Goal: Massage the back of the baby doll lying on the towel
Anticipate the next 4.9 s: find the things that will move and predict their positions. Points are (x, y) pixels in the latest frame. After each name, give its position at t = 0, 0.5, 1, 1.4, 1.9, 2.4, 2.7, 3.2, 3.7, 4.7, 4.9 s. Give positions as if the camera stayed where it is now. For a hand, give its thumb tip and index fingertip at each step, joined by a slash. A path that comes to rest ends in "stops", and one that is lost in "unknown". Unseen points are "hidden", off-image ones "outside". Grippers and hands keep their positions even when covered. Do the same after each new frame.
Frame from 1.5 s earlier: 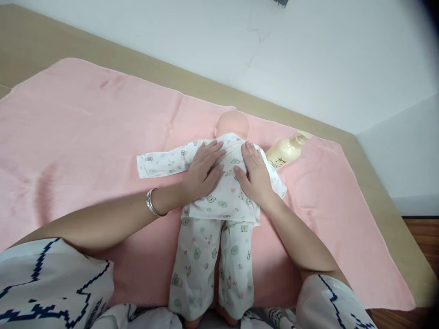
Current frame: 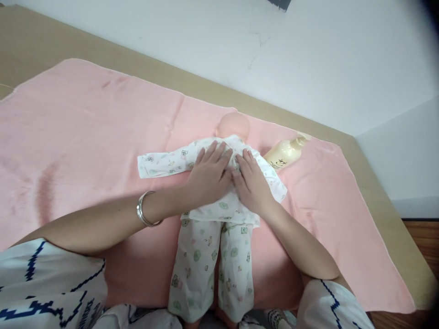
left hand: (230, 167)/(231, 151) (227, 158)/(226, 146) (236, 185)/(232, 162) (227, 159)/(220, 143) (228, 165)/(222, 145) (233, 176)/(226, 153) (227, 161)/(222, 144) (228, 163)/(224, 146) (235, 177)/(227, 155) (232, 172)/(224, 147) (231, 172)/(224, 147)
right hand: (233, 172)/(235, 154) (231, 175)/(235, 157) (243, 159)/(242, 147) (235, 172)/(236, 156) (239, 163)/(242, 147) (238, 167)/(239, 149) (231, 178)/(232, 161) (230, 178)/(232, 157) (237, 170)/(238, 152) (233, 181)/(234, 162) (232, 177)/(236, 155)

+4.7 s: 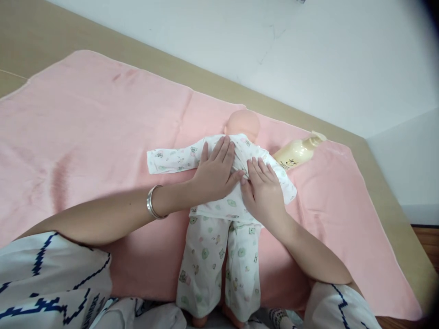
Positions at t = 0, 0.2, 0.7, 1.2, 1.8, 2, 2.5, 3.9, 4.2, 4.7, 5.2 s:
right hand: (243, 180)/(244, 160) (243, 176)/(247, 153) (244, 170)/(257, 145) (244, 170)/(260, 147) (244, 171)/(251, 151) (242, 177)/(247, 159) (244, 173)/(248, 151) (242, 175)/(245, 154) (244, 170)/(250, 149) (247, 171)/(250, 152) (248, 171)/(247, 152)

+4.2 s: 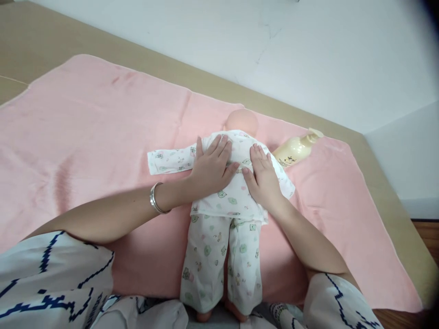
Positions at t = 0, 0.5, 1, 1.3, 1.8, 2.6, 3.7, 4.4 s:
left hand: (237, 162)/(232, 142) (234, 162)/(232, 145) (234, 162)/(232, 145) (233, 162)/(229, 145) (234, 171)/(239, 155) (238, 169)/(239, 154) (236, 165)/(239, 152) (230, 162)/(233, 145)

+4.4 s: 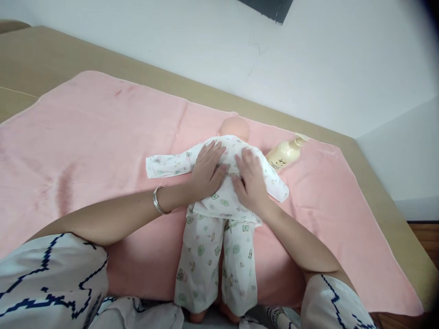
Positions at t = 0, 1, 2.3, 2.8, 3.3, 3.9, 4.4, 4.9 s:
left hand: (223, 165)/(227, 150) (231, 146)/(240, 137) (227, 150)/(256, 165) (218, 159)/(251, 179) (205, 149)/(254, 164) (219, 178)/(246, 174) (210, 155)/(263, 173) (223, 176)/(284, 195)
right hand: (239, 174)/(241, 150) (272, 157)/(273, 132) (214, 196)/(222, 149) (172, 276)/(186, 218) (182, 282)/(179, 217) (187, 292)/(172, 238) (191, 253)/(181, 215) (201, 240)/(192, 199)

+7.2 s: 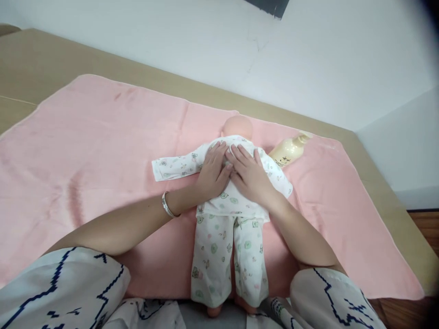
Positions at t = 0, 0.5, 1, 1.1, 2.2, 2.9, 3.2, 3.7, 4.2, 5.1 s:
left hand: (231, 167)/(231, 147) (233, 169)/(234, 150) (231, 169)/(234, 149) (231, 169)/(234, 149) (235, 164)/(232, 149) (236, 158)/(236, 150) (235, 159)/(234, 147) (236, 163)/(237, 153) (242, 172)/(239, 156) (235, 160)/(230, 145)
right hand: (234, 169)/(226, 151) (236, 167)/(227, 152) (232, 173)/(226, 154) (234, 169)/(226, 152) (241, 164)/(242, 151) (241, 165)/(242, 156) (241, 157)/(243, 144) (244, 160)/(242, 156) (243, 157)/(241, 149) (238, 166)/(241, 150)

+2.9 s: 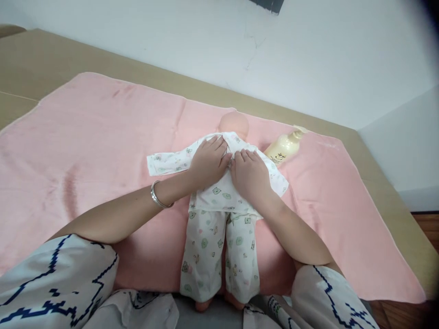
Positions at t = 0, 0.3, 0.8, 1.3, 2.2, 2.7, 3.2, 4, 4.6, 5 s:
left hand: (229, 153)/(230, 146) (228, 155)/(228, 143) (229, 159)/(231, 149) (234, 168)/(233, 152) (228, 155)/(224, 141) (226, 157)/(224, 143) (228, 164)/(225, 150) (226, 158)/(224, 142) (228, 162)/(232, 150) (226, 158)/(225, 142)
right hand: (234, 160)/(236, 152) (235, 153)/(238, 140) (237, 156)/(236, 152) (236, 153)/(236, 145) (231, 162)/(235, 146) (234, 156)/(235, 143) (236, 153)/(235, 142) (234, 154)/(235, 140) (232, 156)/(234, 141) (233, 160)/(237, 147)

